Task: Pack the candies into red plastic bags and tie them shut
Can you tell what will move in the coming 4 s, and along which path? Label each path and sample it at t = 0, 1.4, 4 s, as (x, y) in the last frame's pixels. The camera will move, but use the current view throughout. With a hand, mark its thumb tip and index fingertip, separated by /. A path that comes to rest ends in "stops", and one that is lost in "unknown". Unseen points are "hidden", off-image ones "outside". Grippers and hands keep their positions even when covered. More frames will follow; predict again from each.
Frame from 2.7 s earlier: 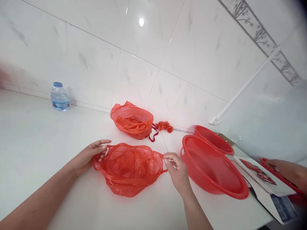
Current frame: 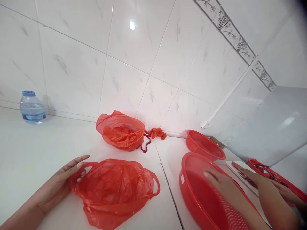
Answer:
red plastic colander: (205, 146) (173, 142) (204, 155)
left hand: (86, 166)/(89, 156) (87, 166)/(92, 157) (80, 169)/(91, 157)
right hand: (207, 174)/(204, 172) (179, 143)/(176, 141) (182, 185)/(181, 187)

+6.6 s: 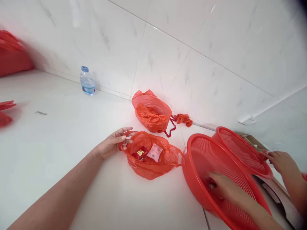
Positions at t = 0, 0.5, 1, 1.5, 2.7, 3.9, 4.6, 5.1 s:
red plastic bag: (151, 156) (146, 157) (148, 157) (152, 157) (151, 147) (154, 147) (153, 158) (153, 162)
handful of red and white wrapped candies: (212, 186) (166, 164) (153, 161) (153, 161) hidden hidden hidden hidden
left hand: (127, 137)/(132, 129) (127, 138)/(131, 129) (127, 138)/(132, 129) (129, 141)/(132, 132) (129, 132)/(129, 112) (144, 130)/(149, 132) (147, 135)/(149, 140) (155, 143)/(154, 147)
right hand: (244, 155)/(245, 162) (167, 165)/(162, 163) (170, 164)/(169, 153) (173, 166)/(184, 153) (187, 160)/(201, 147) (174, 138)/(166, 137) (171, 137)/(162, 144) (155, 143)/(153, 143)

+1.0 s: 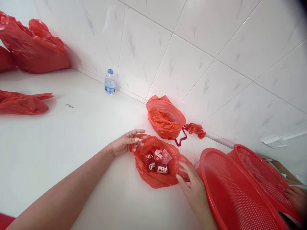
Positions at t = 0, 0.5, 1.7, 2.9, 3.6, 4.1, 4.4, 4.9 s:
red plastic bag: (158, 164) (162, 164) (166, 154) (165, 154) (163, 165) (163, 169) stops
left hand: (140, 139)/(145, 132) (141, 143)/(144, 135) (147, 136)/(148, 116) (157, 135)/(160, 137) (159, 140)/(159, 145) (165, 149)/(164, 153) (170, 153)/(167, 139) (166, 146)/(166, 152)
right hand: (180, 175)/(179, 163) (182, 179)/(196, 167) (202, 176)/(219, 165) (187, 148)/(178, 146) (184, 147)/(173, 152) (166, 150)/(163, 150) (170, 145)/(167, 153) (172, 149)/(166, 146)

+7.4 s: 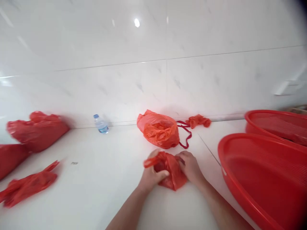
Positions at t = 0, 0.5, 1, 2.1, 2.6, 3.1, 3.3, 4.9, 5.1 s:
red plastic bag: (170, 171) (130, 157) (63, 178) stops
red plastic bag: hidden hidden hidden hidden (163, 141) (160, 153) (158, 160) (145, 172) (148, 174)
red bag of spare plastic bags: (158, 129) (158, 129) (158, 129) (155, 131) stops
left hand: (166, 170)/(158, 151) (120, 157)/(119, 157) (100, 162)/(85, 156) (161, 143)/(163, 141) (159, 152)/(165, 149) (157, 167)/(162, 169) (151, 173)/(156, 178) (132, 163)/(131, 163) (134, 164)/(134, 164)
right hand: (180, 160)/(175, 158) (171, 165)/(170, 162) (171, 164)/(169, 162) (163, 149)/(165, 136) (164, 149)/(165, 138) unknown

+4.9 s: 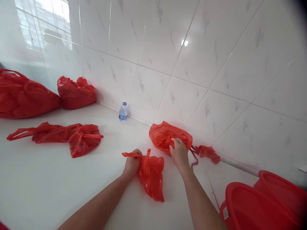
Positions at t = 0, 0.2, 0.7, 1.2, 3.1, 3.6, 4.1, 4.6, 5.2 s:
red plastic bag: (151, 174) (153, 177) (157, 164) (158, 165) (170, 181) (175, 197) (175, 192) (174, 197) (169, 193)
right hand: (172, 146)/(171, 138) (173, 156)/(173, 148) (169, 157)/(170, 150) (169, 178)/(167, 177) (181, 205)/(173, 189) outside/(191, 229) unknown

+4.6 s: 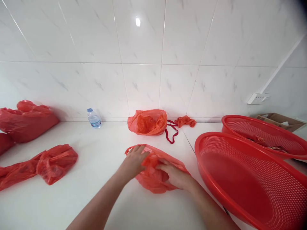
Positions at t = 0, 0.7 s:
right hand: (164, 175)/(159, 167) (162, 157)/(163, 150)

